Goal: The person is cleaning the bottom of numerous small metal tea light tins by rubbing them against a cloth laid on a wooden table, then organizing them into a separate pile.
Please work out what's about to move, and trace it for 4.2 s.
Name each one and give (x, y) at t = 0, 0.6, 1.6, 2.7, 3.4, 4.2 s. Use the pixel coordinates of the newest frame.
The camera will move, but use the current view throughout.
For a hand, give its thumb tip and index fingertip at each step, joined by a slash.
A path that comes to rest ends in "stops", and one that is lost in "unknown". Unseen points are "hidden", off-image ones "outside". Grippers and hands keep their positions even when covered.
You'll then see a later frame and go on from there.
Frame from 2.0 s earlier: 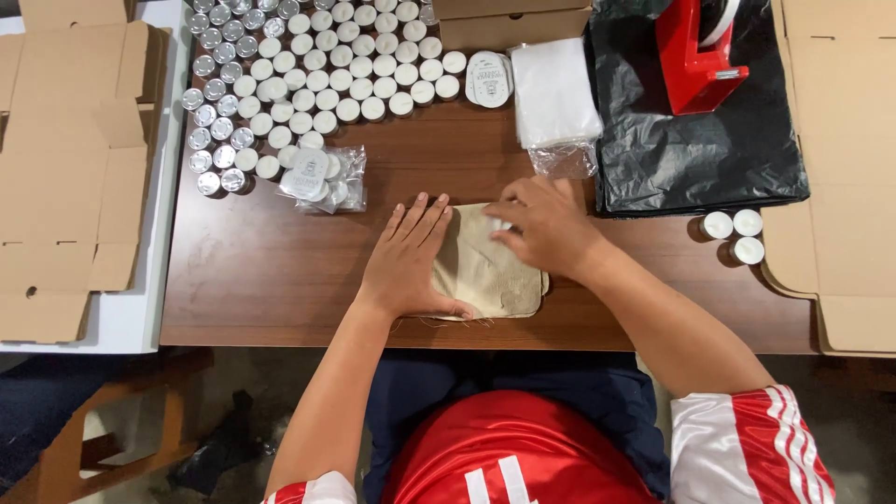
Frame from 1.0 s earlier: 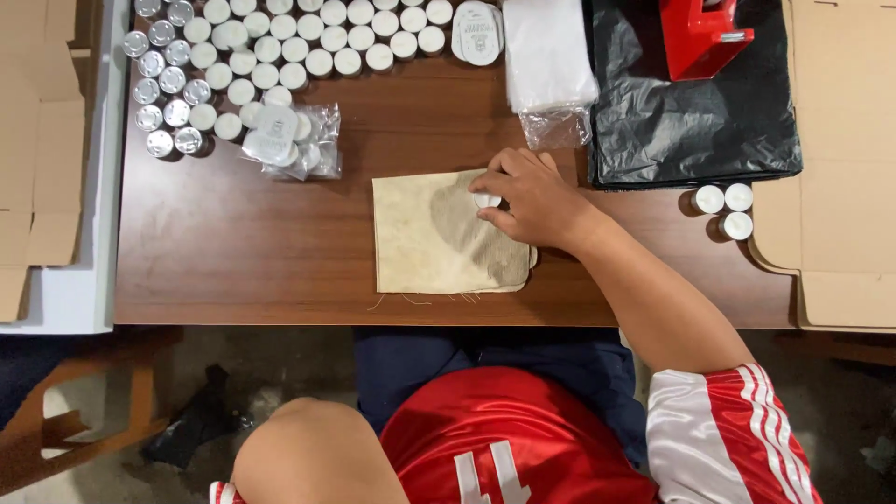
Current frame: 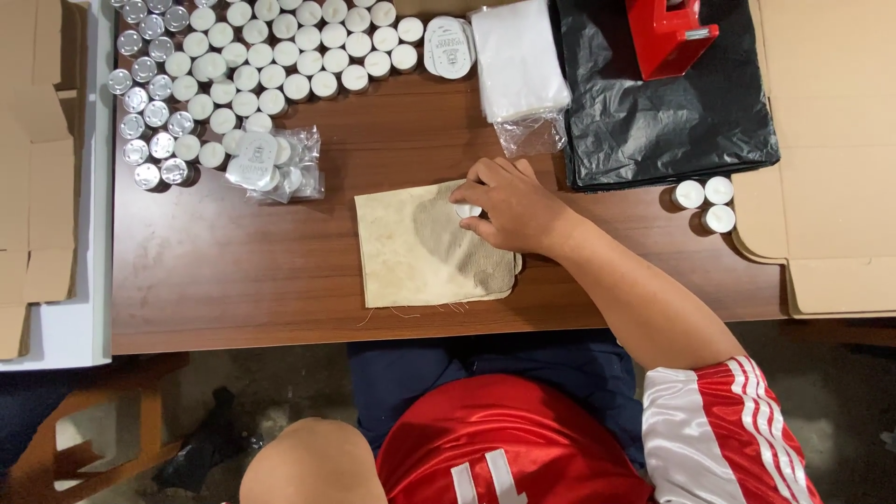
small metal tea light tin with white candle: (468, 209) (435, 247) (452, 225) (499, 192) (482, 189) (480, 185)
right hand: (462, 221)/(458, 201) (435, 264)/(425, 238) (443, 240)/(440, 214) (521, 193)/(482, 175) (499, 186)/(471, 173) (483, 180)/(464, 174)

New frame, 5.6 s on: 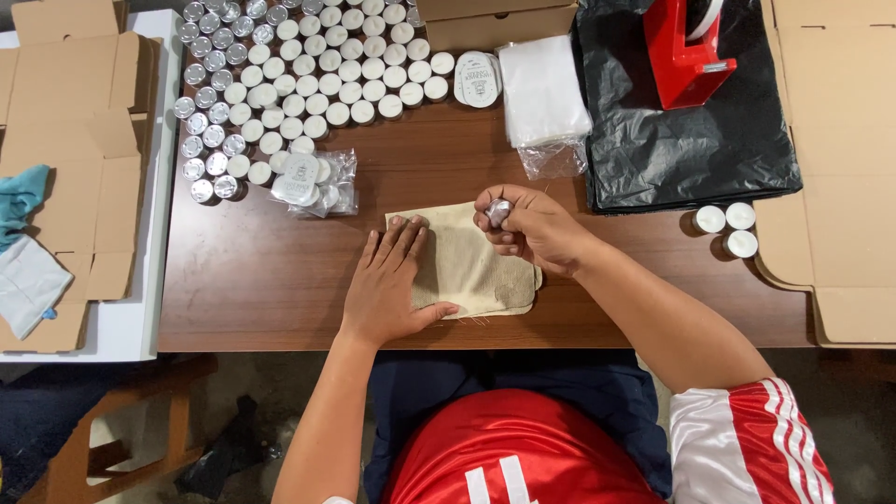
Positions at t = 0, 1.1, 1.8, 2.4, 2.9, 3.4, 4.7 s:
small metal tea light tin with white candle: (497, 211) (470, 223) (462, 251) (499, 264) (543, 287) (525, 271) (705, 255)
right hand: (502, 229)/(480, 209) (474, 226)/(455, 205) (463, 267)/(459, 246) (506, 278)/(502, 259) (552, 298)/(540, 273) (538, 271)/(499, 259) (701, 267)/(710, 252)

